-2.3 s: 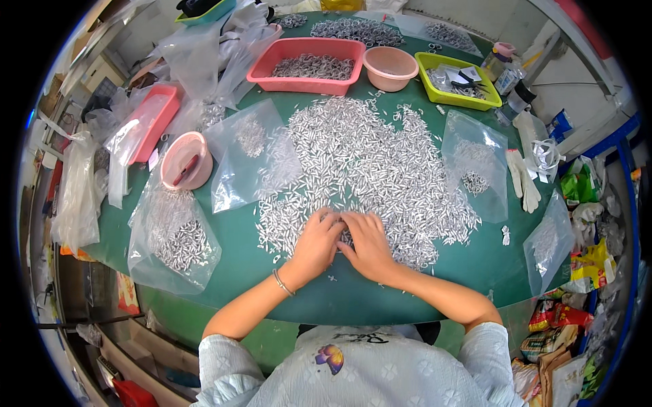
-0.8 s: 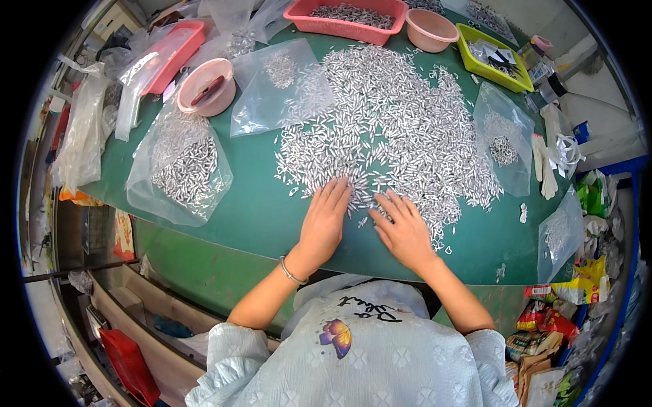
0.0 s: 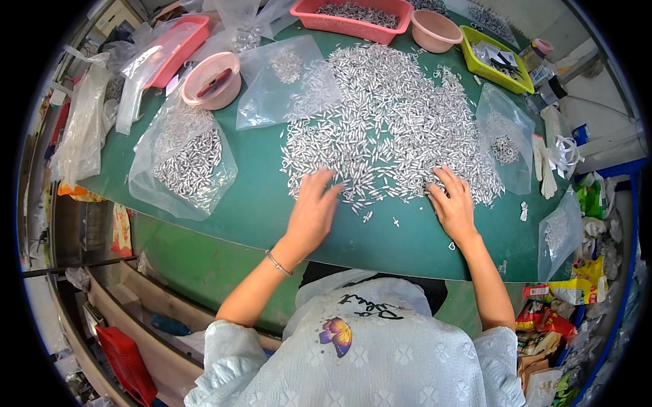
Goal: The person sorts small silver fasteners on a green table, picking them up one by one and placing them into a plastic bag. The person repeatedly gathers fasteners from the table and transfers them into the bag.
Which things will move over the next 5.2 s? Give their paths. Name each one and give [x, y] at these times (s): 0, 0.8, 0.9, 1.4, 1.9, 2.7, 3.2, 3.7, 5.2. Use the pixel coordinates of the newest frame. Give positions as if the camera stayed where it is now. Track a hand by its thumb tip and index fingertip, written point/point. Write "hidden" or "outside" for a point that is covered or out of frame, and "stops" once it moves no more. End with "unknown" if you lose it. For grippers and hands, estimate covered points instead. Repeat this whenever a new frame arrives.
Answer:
large pile of silver fasteners: [389, 127] [388, 128] [388, 129] [386, 133] [384, 133] [380, 137] stops
left hand: [333, 201]/[339, 183] [375, 234]/[396, 212] [373, 240]/[395, 224] [351, 238]/[362, 219] [350, 257]/[356, 239] [351, 259]/[370, 259] [362, 271]/[379, 277] [361, 275]/[380, 272] [368, 272]/[387, 278]
right hand: [431, 196]/[430, 186] [425, 199]/[422, 184] [409, 211]/[408, 195] [396, 233]/[389, 213] [367, 226]/[368, 214] [373, 244]/[375, 238] [372, 256]/[375, 248] [375, 252]/[379, 245] [392, 226]/[394, 221]

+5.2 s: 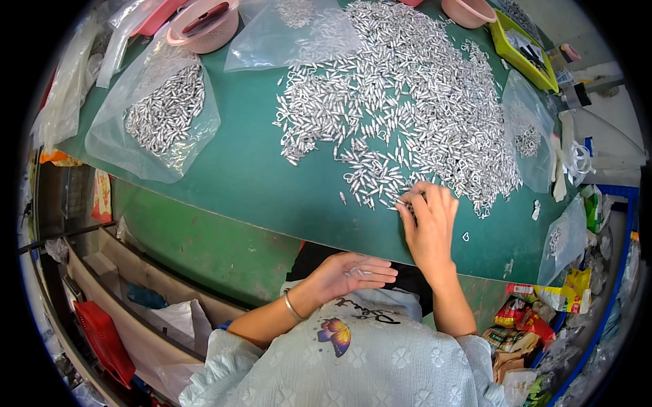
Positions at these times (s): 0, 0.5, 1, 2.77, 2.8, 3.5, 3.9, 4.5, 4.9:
right hand: [402, 205]/[406, 200] [405, 202]/[410, 195] [398, 197]/[403, 191] [373, 258]/[368, 249] [370, 267]/[364, 259] [376, 204]/[381, 189] [377, 212]/[377, 199] [366, 248]/[361, 235] [376, 242]/[373, 227]

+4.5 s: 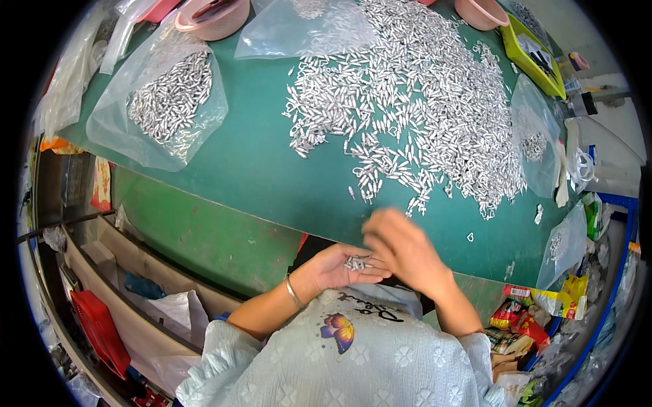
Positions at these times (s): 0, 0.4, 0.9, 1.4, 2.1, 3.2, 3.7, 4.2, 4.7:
right hand: [372, 245]/[368, 231] [382, 239]/[380, 223] [387, 205]/[379, 190] [389, 227]/[381, 211] [369, 264]/[369, 253] [396, 256]/[396, 248] [396, 197]/[399, 188] [393, 198]/[401, 181] [388, 196]/[396, 179]

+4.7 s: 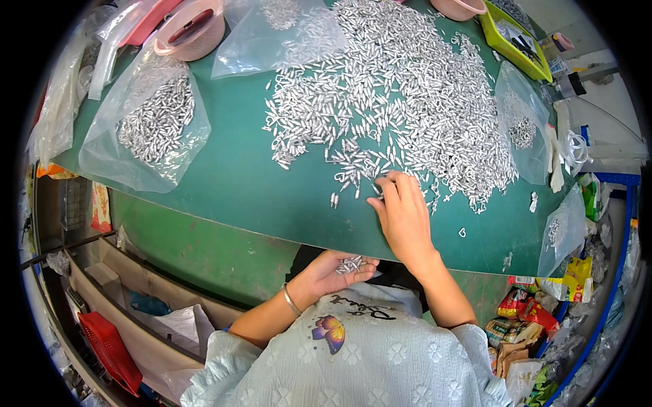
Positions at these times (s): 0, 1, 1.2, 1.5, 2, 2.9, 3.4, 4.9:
right hand: [375, 199]/[381, 182] [383, 224]/[381, 214] [385, 212]/[388, 200] [369, 255]/[368, 246] [375, 236]/[374, 226] [393, 194]/[397, 189] [402, 215]/[407, 204] [392, 228]/[392, 222]

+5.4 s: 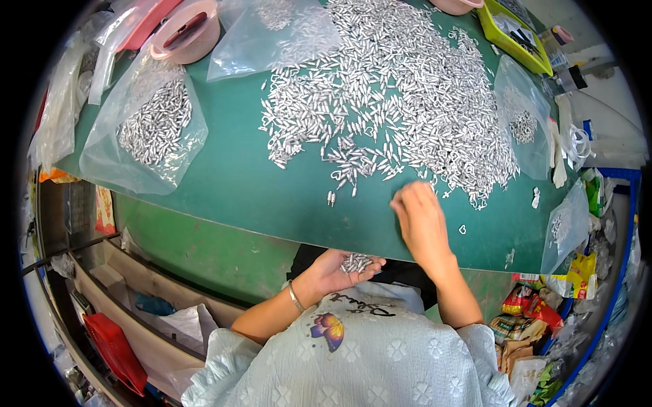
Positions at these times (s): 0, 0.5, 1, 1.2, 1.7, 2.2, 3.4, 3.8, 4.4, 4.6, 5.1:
handful of silver fasteners: [356, 264] [357, 262] [358, 263] [358, 262] [357, 263] [353, 264] [341, 260] [331, 269] [137, 132] hidden hidden
left hand: [356, 239]/[377, 249] [357, 239]/[377, 249] [356, 233]/[384, 247] [357, 232]/[384, 246] [365, 247]/[376, 251] [357, 239]/[371, 245] [344, 241]/[362, 245] [341, 251]/[354, 256] [120, 127]/[134, 119] [119, 112]/[125, 110] [408, 151]/[426, 128]
right hand: [394, 207]/[398, 201] [390, 197]/[391, 191] [380, 217]/[380, 206] [379, 230]/[380, 220] [381, 181]/[385, 168] [361, 273]/[356, 260] [361, 195]/[362, 175] [382, 212]/[375, 193] [390, 204]/[385, 195] [391, 204]/[387, 195] [433, 157]/[459, 129]

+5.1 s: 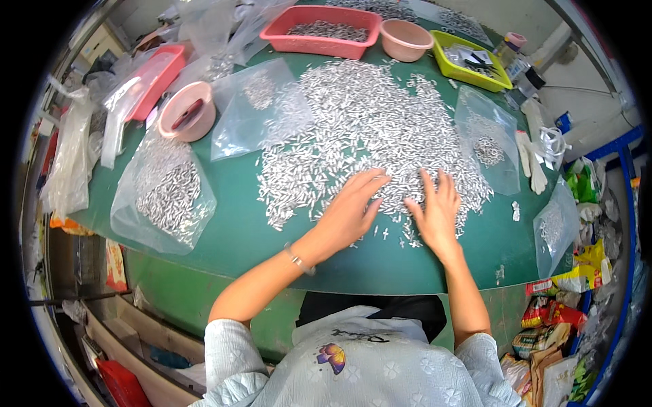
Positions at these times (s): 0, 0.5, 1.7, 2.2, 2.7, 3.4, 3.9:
large pile of silver fasteners: [372, 148] [375, 146] [368, 157] [362, 156] [360, 158] stops
left hand: [379, 202]/[390, 179] [379, 209]/[394, 184] [320, 257]/[339, 237] [311, 268]/[323, 251] [318, 272]/[321, 256] [351, 287]/[373, 293] [347, 290]/[369, 298]
right hand: [407, 201]/[425, 171] [381, 228]/[391, 195] [418, 229]/[423, 216] [392, 234]/[392, 223] [390, 246]/[392, 236] [366, 298]/[361, 288] [352, 270]/[357, 265]

